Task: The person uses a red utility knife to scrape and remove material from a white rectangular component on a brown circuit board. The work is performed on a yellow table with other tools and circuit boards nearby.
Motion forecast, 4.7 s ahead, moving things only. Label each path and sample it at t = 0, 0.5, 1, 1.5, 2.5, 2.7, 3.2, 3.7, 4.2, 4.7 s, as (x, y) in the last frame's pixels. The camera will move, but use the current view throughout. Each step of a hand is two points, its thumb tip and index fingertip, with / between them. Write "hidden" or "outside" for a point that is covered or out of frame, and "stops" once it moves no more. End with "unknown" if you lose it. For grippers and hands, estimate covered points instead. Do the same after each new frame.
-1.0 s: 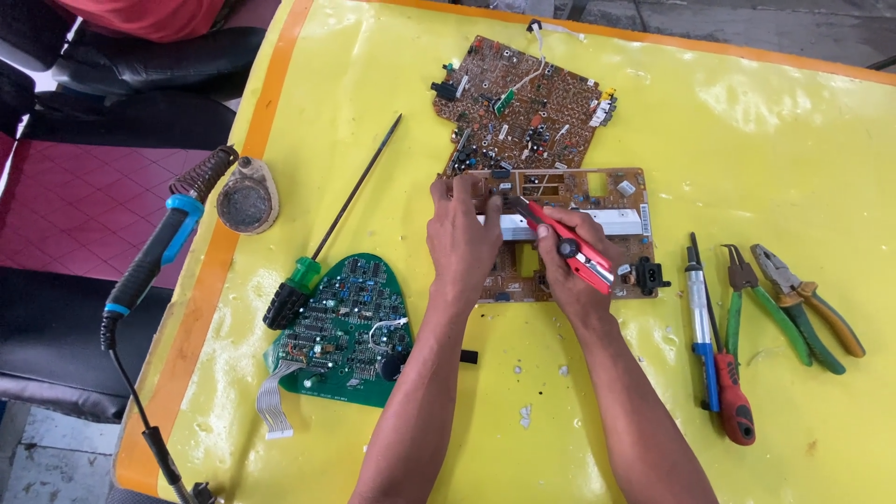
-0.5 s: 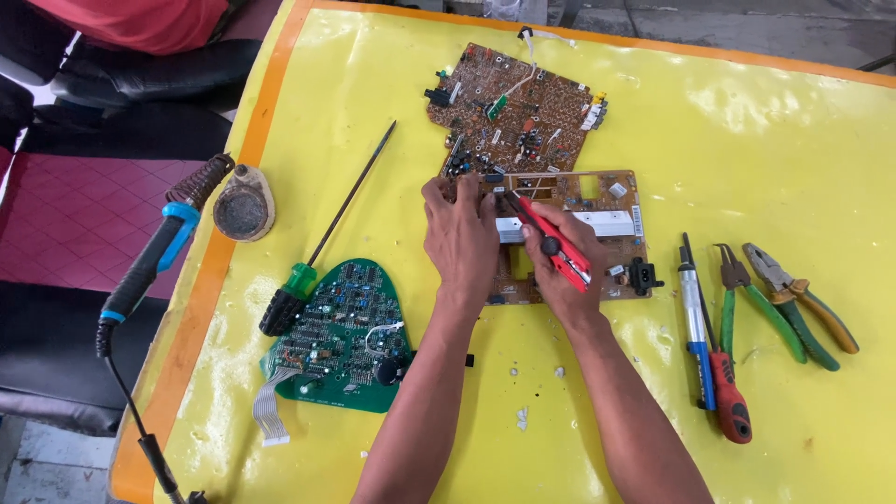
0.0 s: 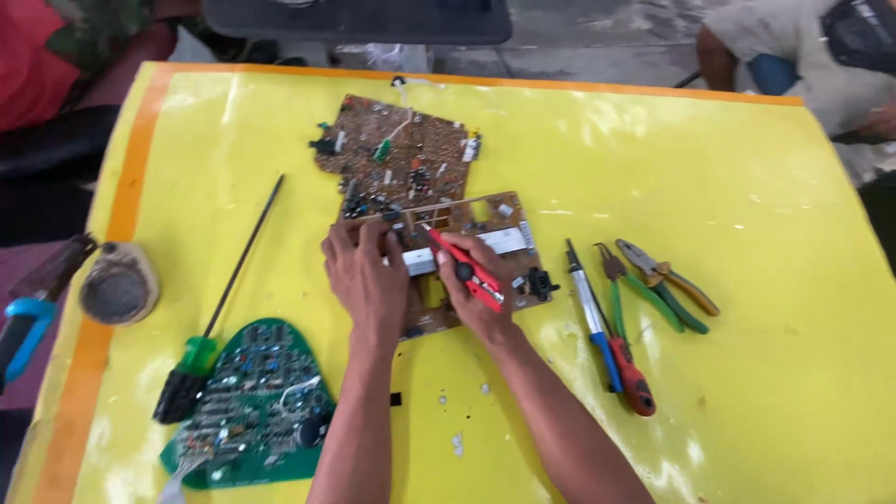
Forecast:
red utility knife: (465, 269) (472, 264) (466, 267) (504, 249) (536, 288) (535, 316) (526, 319) (531, 317) (530, 324) (540, 318)
left hand: (389, 240)/(385, 235) (388, 240)/(383, 233) (392, 248)/(387, 233) (408, 247)/(386, 234) (413, 247)/(383, 237) (433, 254)/(386, 239) stops
right hand: (441, 256)/(440, 241) (449, 251)/(449, 235) (442, 254)/(440, 241) (474, 240)/(474, 235) (504, 275)/(504, 262) (508, 303)/(513, 285) (497, 308)/(500, 290) (505, 306)/(507, 289) (504, 310)/(507, 294) (512, 310)/(516, 289)

